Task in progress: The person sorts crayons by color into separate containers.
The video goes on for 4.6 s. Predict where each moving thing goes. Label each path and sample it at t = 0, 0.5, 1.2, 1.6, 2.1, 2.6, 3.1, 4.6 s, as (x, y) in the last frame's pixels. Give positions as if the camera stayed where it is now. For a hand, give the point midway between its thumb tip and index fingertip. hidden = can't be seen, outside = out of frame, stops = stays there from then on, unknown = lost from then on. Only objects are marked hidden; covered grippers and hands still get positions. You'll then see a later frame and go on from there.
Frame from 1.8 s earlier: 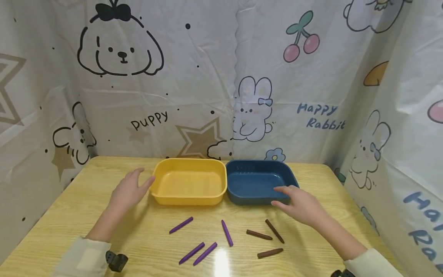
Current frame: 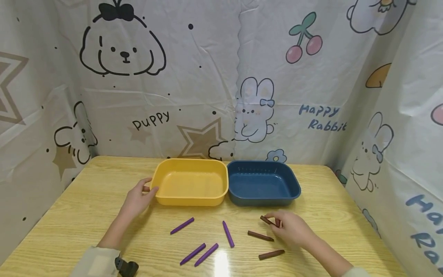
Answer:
brown crayon: (269, 222) (260, 208) (248, 195) (240, 188) (230, 183) (220, 181) (212, 182) (198, 189)
right hand: (266, 219) (257, 206) (244, 194) (237, 188) (228, 183) (219, 181) (210, 181) (198, 185)

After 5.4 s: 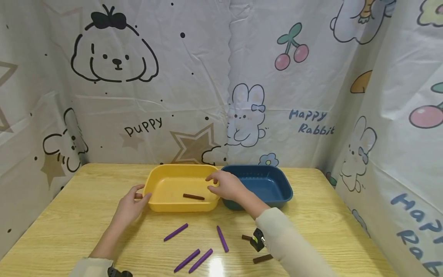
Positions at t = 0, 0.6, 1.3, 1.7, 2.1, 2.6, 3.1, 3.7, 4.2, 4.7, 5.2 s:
brown crayon: (248, 239) (248, 239) (248, 239) (248, 239) (253, 240) (253, 239) (243, 229) (231, 211) (222, 198) (214, 191) (207, 187)
right hand: (207, 184) (226, 194) (244, 212) (249, 229) (250, 236) (252, 236) (243, 227) (232, 211) (224, 199) (216, 192) (208, 187)

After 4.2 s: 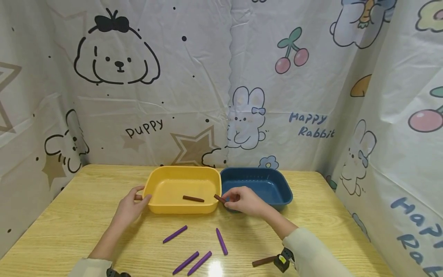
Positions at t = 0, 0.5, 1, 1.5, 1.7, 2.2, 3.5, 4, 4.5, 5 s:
brown crayon: (221, 200) (214, 193) (207, 188) (199, 187) (196, 187) (194, 185) (202, 185) stops
right hand: (223, 201) (216, 194) (208, 189) (201, 187) (198, 187) (195, 185) (208, 186) (218, 193) (228, 205) (237, 219)

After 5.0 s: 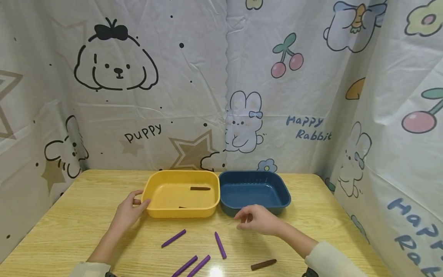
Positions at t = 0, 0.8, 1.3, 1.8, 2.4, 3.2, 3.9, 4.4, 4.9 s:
brown crayon: (264, 264) (264, 264) (260, 265) (260, 266) (258, 261) (250, 237) (237, 220) (230, 210) (220, 202)
right hand: (235, 222) (252, 253) (257, 263) (261, 263) (260, 257) (252, 235) (240, 220) (230, 211) (222, 203)

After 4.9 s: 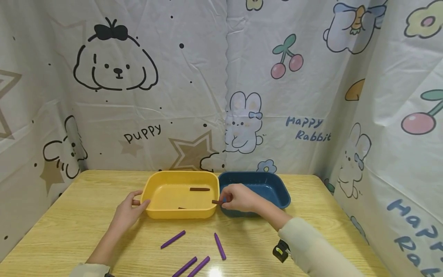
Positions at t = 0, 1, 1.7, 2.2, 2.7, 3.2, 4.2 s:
brown crayon: (219, 202) (206, 190) (201, 190) (201, 205) stops
left hand: (148, 194) (148, 194) (147, 194) (147, 195) (148, 194) (144, 197) (157, 217)
right hand: (221, 204) (206, 191) (202, 188) (206, 185) (221, 180) (243, 178) (282, 184)

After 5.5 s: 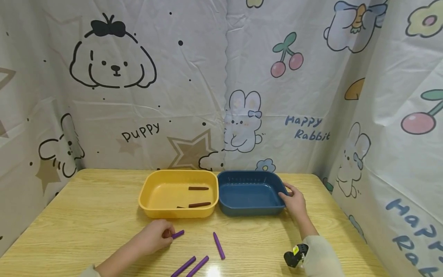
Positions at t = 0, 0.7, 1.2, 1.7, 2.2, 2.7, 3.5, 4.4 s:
purple crayon: (175, 235) (183, 228) (191, 216) (203, 203) (211, 198) (216, 190) (228, 188) (234, 188)
left hand: (174, 236) (182, 228) (190, 216) (202, 204) (211, 199) (214, 192) (227, 188) (233, 189)

